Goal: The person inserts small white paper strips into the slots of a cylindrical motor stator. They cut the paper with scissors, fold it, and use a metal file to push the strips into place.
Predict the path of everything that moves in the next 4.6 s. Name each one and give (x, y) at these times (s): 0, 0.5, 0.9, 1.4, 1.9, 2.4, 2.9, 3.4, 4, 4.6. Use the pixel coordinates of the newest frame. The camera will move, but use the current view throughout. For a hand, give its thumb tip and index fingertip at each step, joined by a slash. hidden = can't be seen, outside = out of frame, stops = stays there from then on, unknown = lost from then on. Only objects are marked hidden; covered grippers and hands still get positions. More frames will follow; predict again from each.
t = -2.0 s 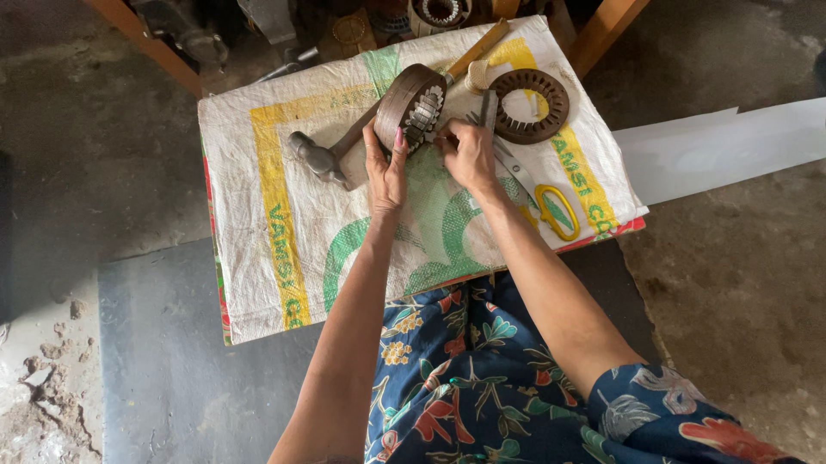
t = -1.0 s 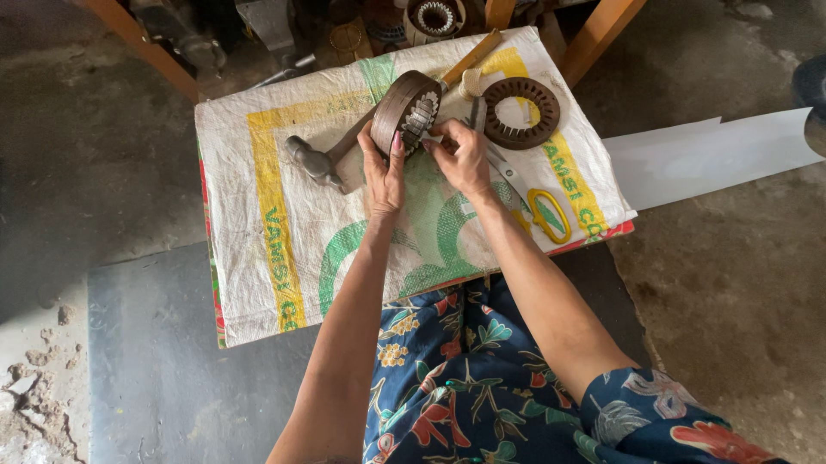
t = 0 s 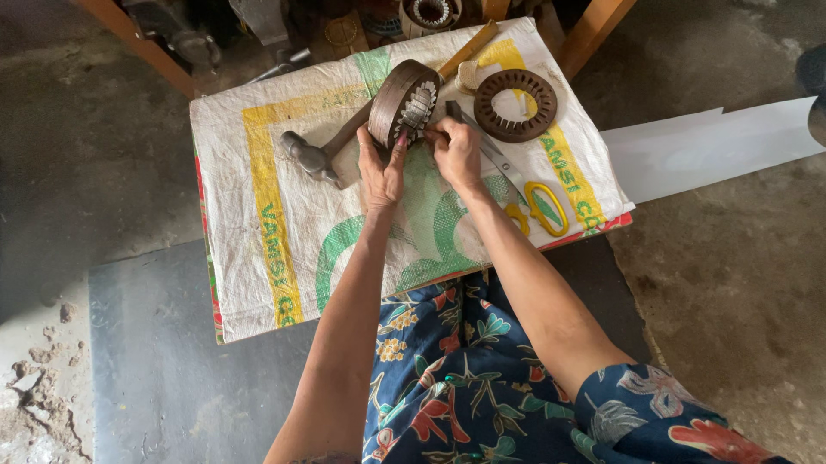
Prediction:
left hand: (406, 135)/(380, 121) (404, 153)/(377, 129) (400, 159)/(361, 130) (398, 159)/(359, 128) (398, 160)/(360, 130) (398, 158)/(359, 127) (397, 157)/(361, 128) (394, 158)/(360, 125) (395, 160)/(360, 128) (392, 166)/(360, 135)
right hand: (439, 135)/(429, 130) (435, 130)/(433, 127) (433, 129)/(432, 126) (432, 132)/(433, 131) (430, 134)/(428, 131) (437, 140)/(433, 129) (447, 146)/(437, 135) (437, 145)/(433, 133) (445, 138)/(434, 135) (426, 136)/(442, 115)

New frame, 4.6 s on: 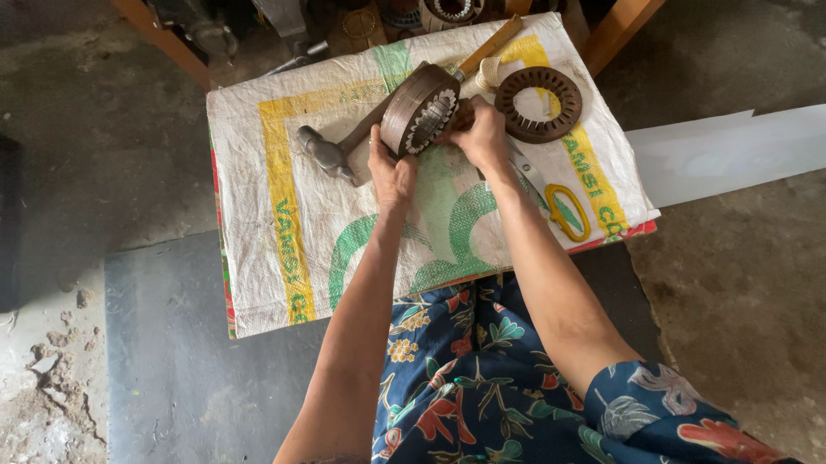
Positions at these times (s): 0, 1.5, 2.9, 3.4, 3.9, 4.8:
left hand: (406, 162)/(374, 130) (401, 155)/(368, 125) (413, 163)/(398, 125) (449, 186)/(428, 136) (447, 188)/(449, 152) (446, 178)/(443, 175)
right hand: (442, 133)/(458, 112) (430, 142)/(434, 106) (440, 139)/(438, 115) (444, 135)/(451, 116) (463, 124)/(463, 109) (467, 122)/(464, 111)

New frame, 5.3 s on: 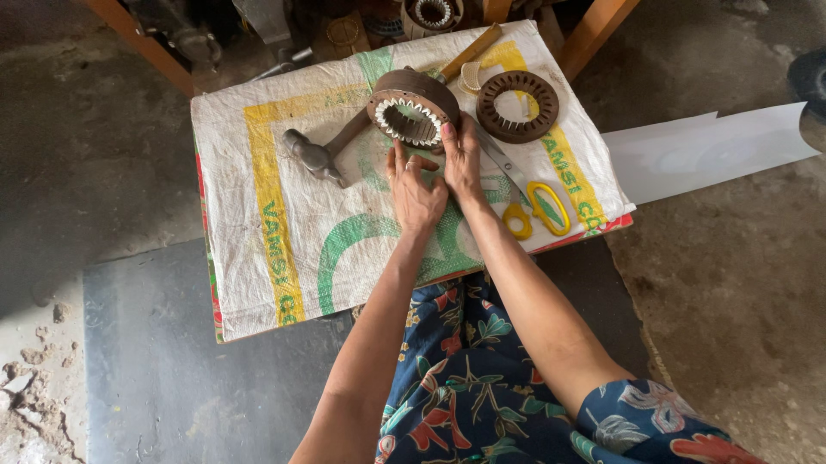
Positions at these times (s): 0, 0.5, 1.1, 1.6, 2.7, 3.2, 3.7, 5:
left hand: (432, 181)/(432, 172) (434, 183)/(438, 170) (377, 142)/(356, 128) (367, 133)/(359, 107) (377, 130)/(371, 115) (339, 133)/(359, 148) (356, 112)/(367, 113) (356, 115)/(351, 97)
right hand: (450, 125)/(446, 116) (449, 123)/(445, 116) (451, 123)/(456, 116) (453, 123)/(449, 122) (443, 149)/(435, 139) (436, 152)/(427, 145) stops

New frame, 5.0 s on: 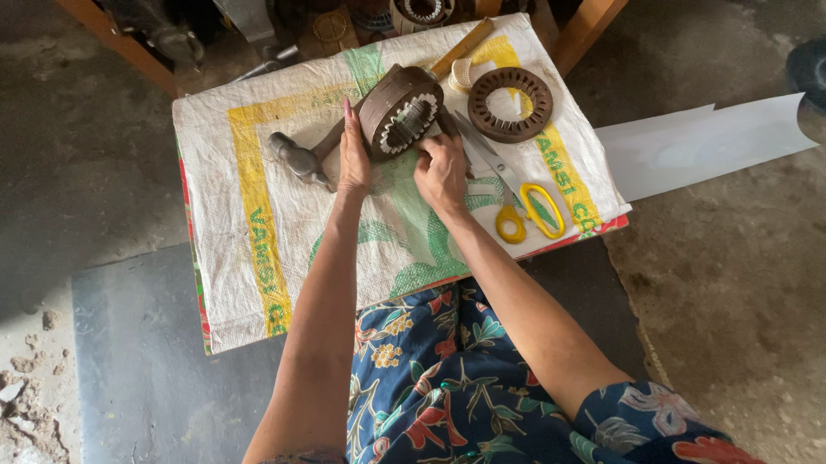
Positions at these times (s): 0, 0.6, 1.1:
left hand: (348, 117)/(343, 98) (349, 116)/(351, 96) (353, 119)/(364, 107)

